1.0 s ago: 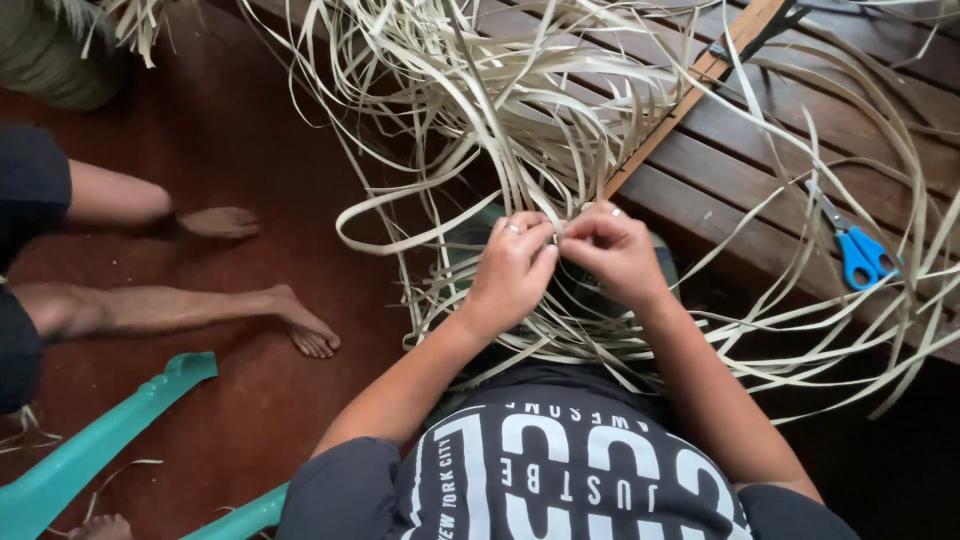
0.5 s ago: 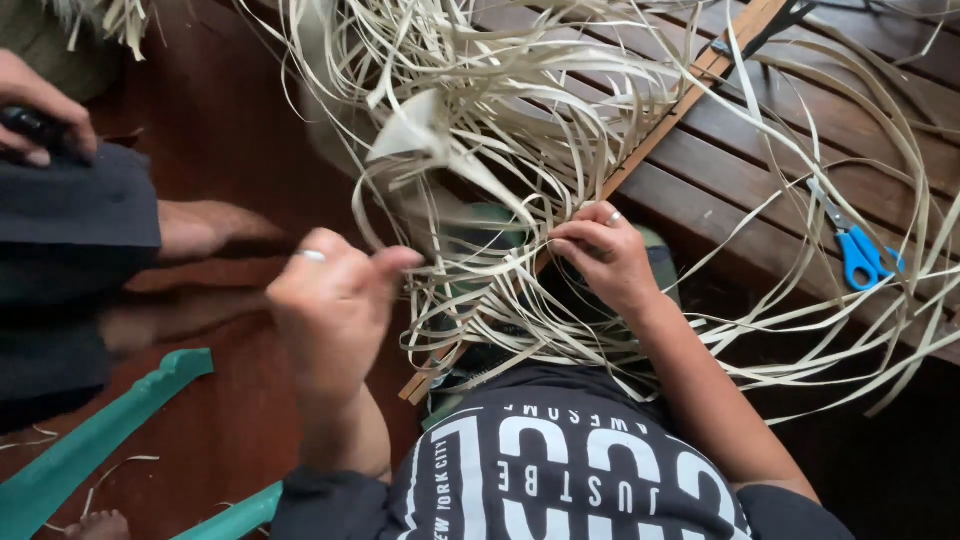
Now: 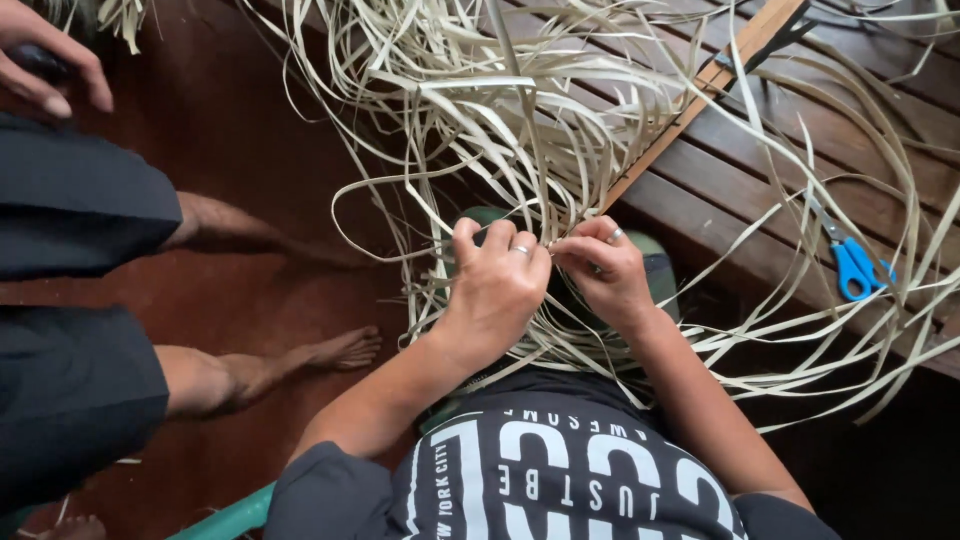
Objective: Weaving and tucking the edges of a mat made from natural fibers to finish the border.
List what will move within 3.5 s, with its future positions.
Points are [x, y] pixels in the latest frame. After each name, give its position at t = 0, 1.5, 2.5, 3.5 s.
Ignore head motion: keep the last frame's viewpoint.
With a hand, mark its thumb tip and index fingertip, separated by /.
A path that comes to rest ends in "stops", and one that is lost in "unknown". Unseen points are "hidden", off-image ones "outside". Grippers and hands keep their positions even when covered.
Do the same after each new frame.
pale fiber weaving strip: [528, 158] [474, 175] [499, 169] [475, 220]
right hand: [556, 255]/[553, 248] [553, 237]/[552, 194] [594, 237]/[584, 250] [570, 257]/[578, 248]

